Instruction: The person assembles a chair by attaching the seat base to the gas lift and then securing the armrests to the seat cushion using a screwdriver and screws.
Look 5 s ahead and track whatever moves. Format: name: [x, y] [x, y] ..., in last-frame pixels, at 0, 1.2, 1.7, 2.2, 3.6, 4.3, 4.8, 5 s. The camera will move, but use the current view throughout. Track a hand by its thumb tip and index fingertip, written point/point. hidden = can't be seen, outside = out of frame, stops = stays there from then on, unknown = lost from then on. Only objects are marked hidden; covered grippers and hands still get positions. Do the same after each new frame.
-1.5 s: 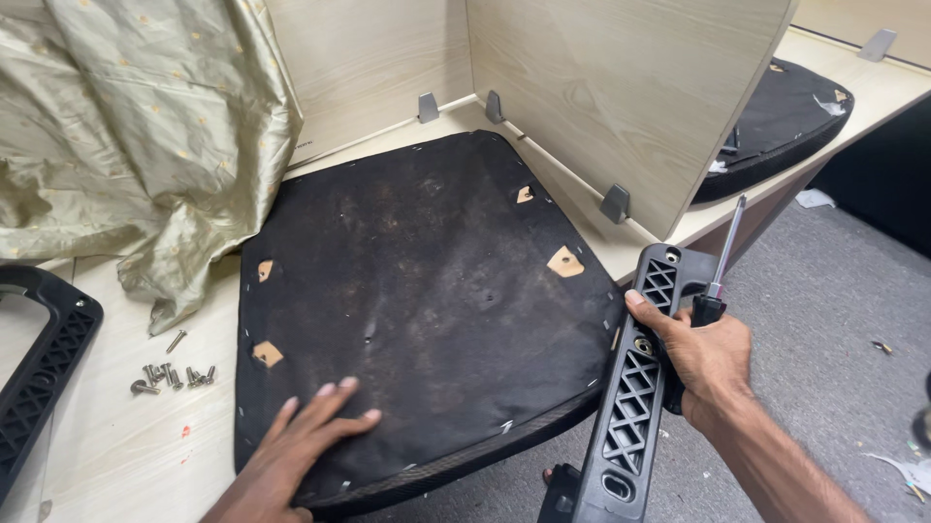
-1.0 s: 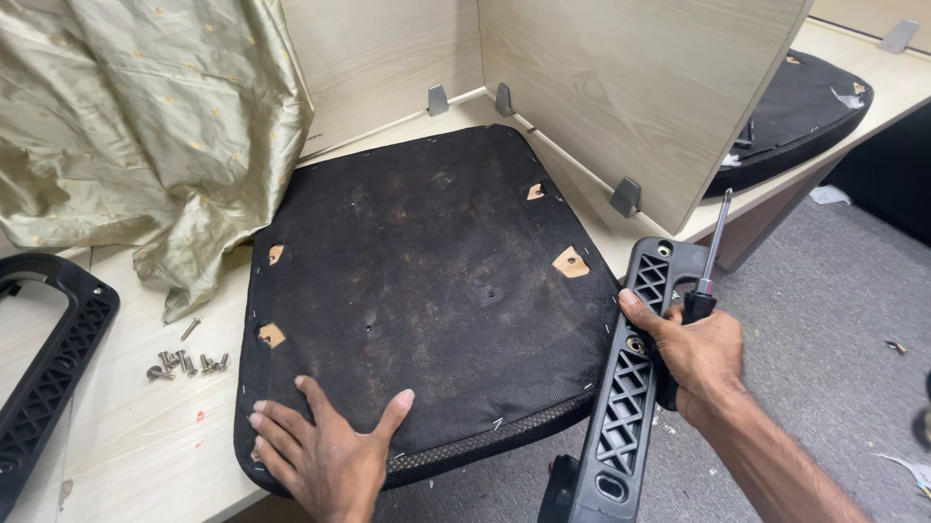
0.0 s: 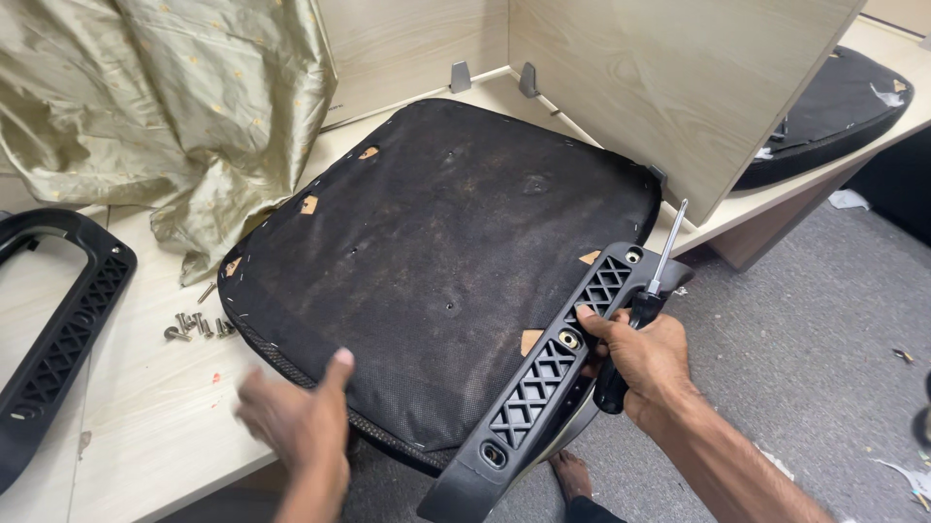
black seat cushion: [436, 269] [452, 253] [454, 253] [450, 257] [474, 230] stops
black plastic armrest: [553, 370] [508, 358] [512, 359] [499, 364] [475, 365] stops
black-handled screwdriver: [646, 305] [588, 313] [665, 221] [665, 257] [604, 303] stops
left hand: [349, 363]/[256, 378] [403, 382]/[304, 388] [385, 388]/[303, 409] [372, 396]/[297, 417] [442, 421]/[398, 357] [445, 420]/[408, 360] [448, 420]/[407, 367] [449, 422]/[409, 368]
right hand: [583, 315]/[607, 328] [536, 329]/[554, 324] [625, 233]/[647, 222] [617, 256]/[639, 280] [570, 358]/[607, 303] [586, 369]/[607, 298] stops

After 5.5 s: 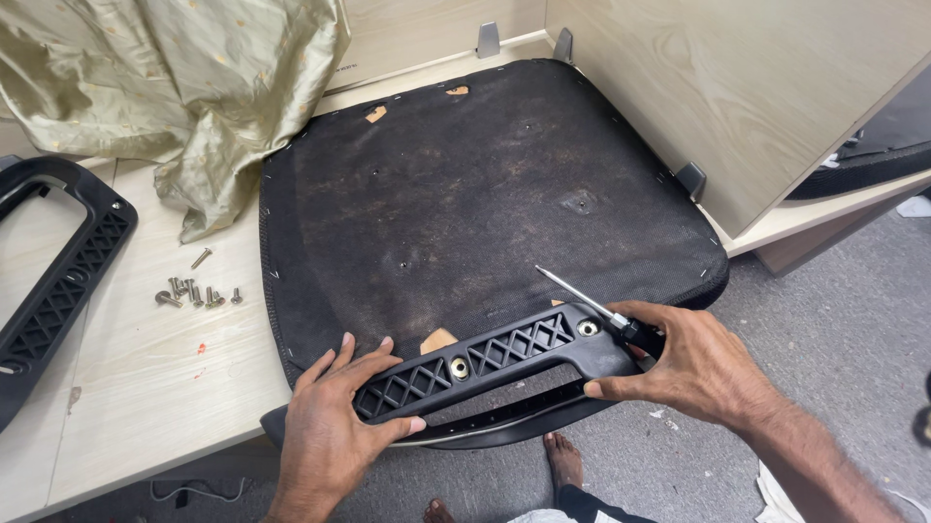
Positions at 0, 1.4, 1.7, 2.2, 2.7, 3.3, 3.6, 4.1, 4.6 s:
black plastic armrest: [471, 373] [464, 362] [470, 367] [471, 378] [489, 362] stops
black-handled screwdriver: [618, 321] [597, 309] [588, 271] [379, 256] [344, 280] [345, 271] [340, 270] stops
left hand: [433, 427]/[395, 366] [427, 416]/[390, 356] [427, 415]/[395, 347] [349, 353]/[327, 328] [345, 354]/[331, 335] [181, 333]/[128, 307] [195, 321]/[162, 295] [188, 323]/[160, 316] [173, 321]/[150, 313]
right hand: [588, 394]/[615, 317] [572, 373]/[599, 301] [578, 326]/[596, 253] [379, 304]/[381, 234] [370, 321]/[351, 269] [369, 315]/[352, 267] [363, 315]/[349, 265] stops

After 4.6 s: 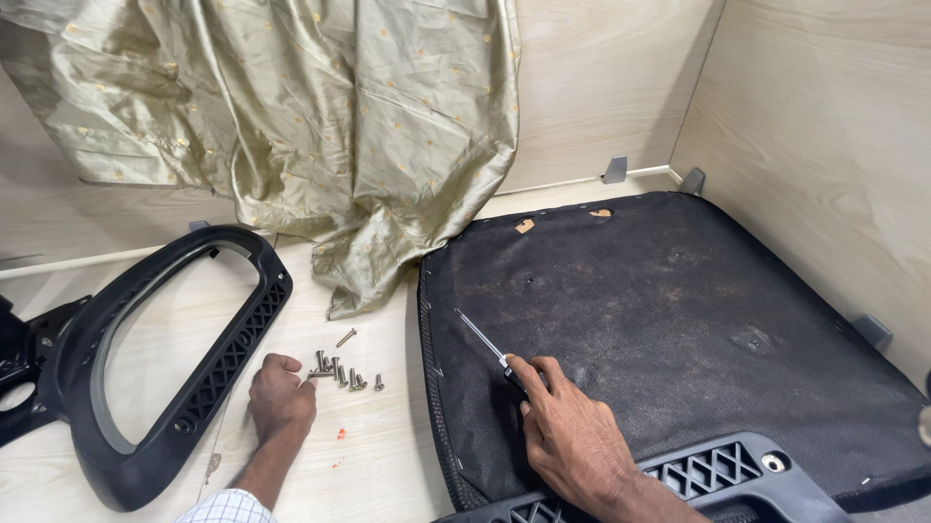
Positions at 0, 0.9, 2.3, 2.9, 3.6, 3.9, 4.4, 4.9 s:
black-handled screwdriver: [506, 363] [506, 365] [608, 366] [601, 424] [590, 425] [580, 441] [640, 443] [620, 451]
metal screw: [317, 375] [321, 363] [456, 432] [524, 465] [527, 482] [521, 483] [585, 469] [569, 480]
left hand: [314, 383]/[296, 372] [319, 373]/[308, 371] [519, 435]/[503, 427] [549, 476]/[529, 475] [529, 500]/[524, 488] [527, 498]/[514, 482] outside/[481, 481] outside/[488, 476]
right hand: [526, 414]/[512, 360] [526, 417]/[513, 364] [572, 393]/[579, 393] [551, 473]/[582, 477] [542, 473]/[594, 480] [543, 477]/[538, 488] [597, 459]/[589, 465] [581, 476]/[570, 477]

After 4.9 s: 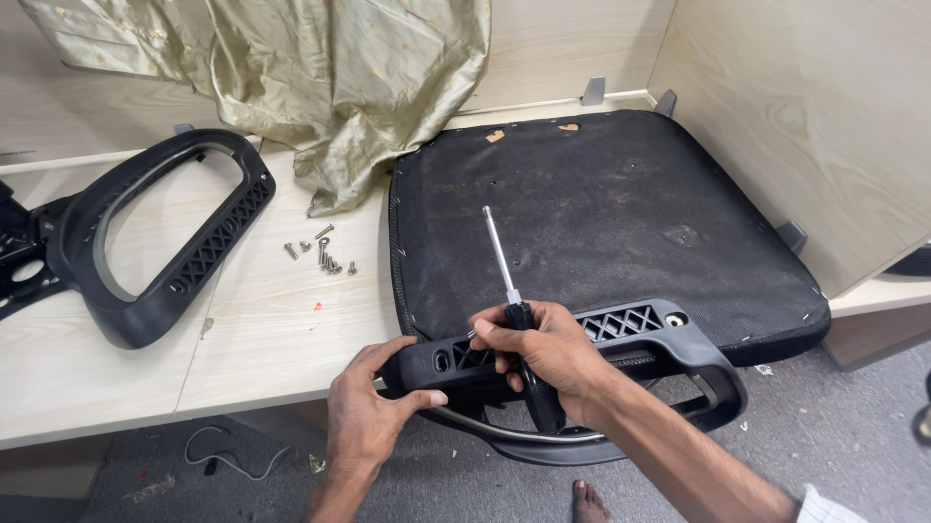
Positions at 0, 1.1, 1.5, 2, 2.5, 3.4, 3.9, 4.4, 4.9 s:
black-handled screwdriver: [518, 312] [467, 316] [466, 315] [456, 327] [448, 337] [457, 329] [455, 333] [444, 344] [444, 349]
metal screw: [473, 334] [444, 357] [443, 360] [444, 366] hidden hidden [440, 364] hidden hidden
left hand: [448, 405]/[418, 345] [450, 399]/[418, 357] [447, 404]/[417, 360] [450, 412]/[421, 359] [457, 409]/[421, 359] [474, 391]/[441, 344] [475, 398]/[441, 347] [475, 397]/[435, 349] [472, 400]/[427, 337]
right hand: [481, 329]/[475, 334] [454, 350]/[453, 350] [448, 348]/[452, 352] [447, 360]/[451, 360] [451, 366]/[463, 369] [443, 367]/[462, 368] [450, 362]/[454, 361] [443, 373]/[448, 353] [428, 377]/[453, 358]

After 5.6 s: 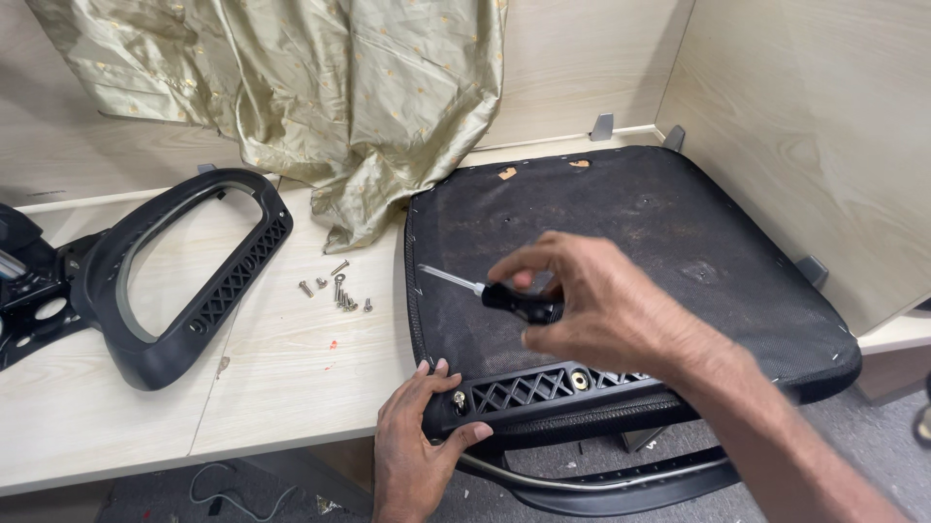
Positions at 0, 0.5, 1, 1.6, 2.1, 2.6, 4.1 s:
black-handled screwdriver: [495, 295] [490, 287] [461, 316] [458, 321] [457, 321] [457, 320] [440, 323]
right hand: [534, 340]/[504, 283] [464, 300]/[466, 209] [435, 339]/[437, 244] [431, 346]/[433, 259] [431, 343]/[436, 255] [435, 346]/[422, 254] [409, 328]/[397, 267]

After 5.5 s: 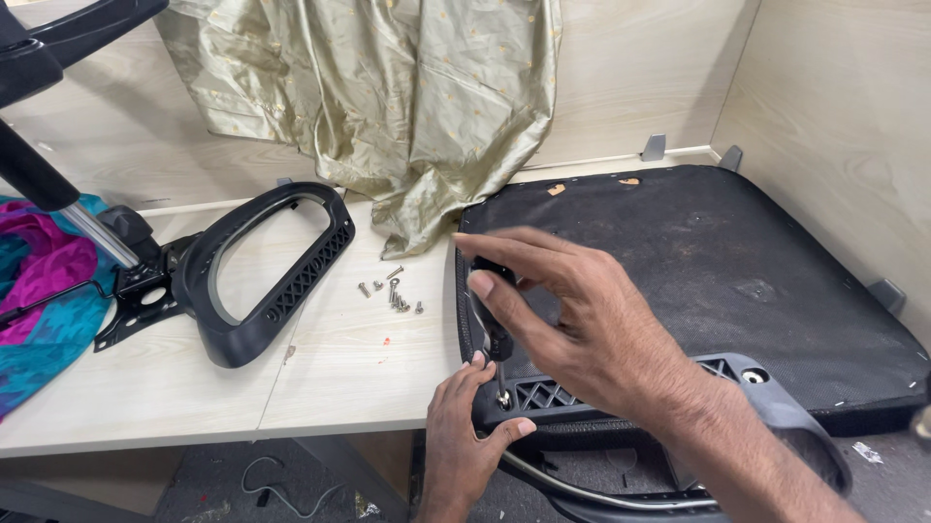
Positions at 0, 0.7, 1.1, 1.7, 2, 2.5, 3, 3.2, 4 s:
right hand: [475, 286]/[462, 253] [460, 316]/[447, 250] [466, 313]/[467, 253] [459, 302]/[463, 256] [473, 298]/[447, 255] [476, 291]/[438, 260] [480, 293]/[445, 262] [456, 306]/[445, 270] [479, 296]/[453, 261]

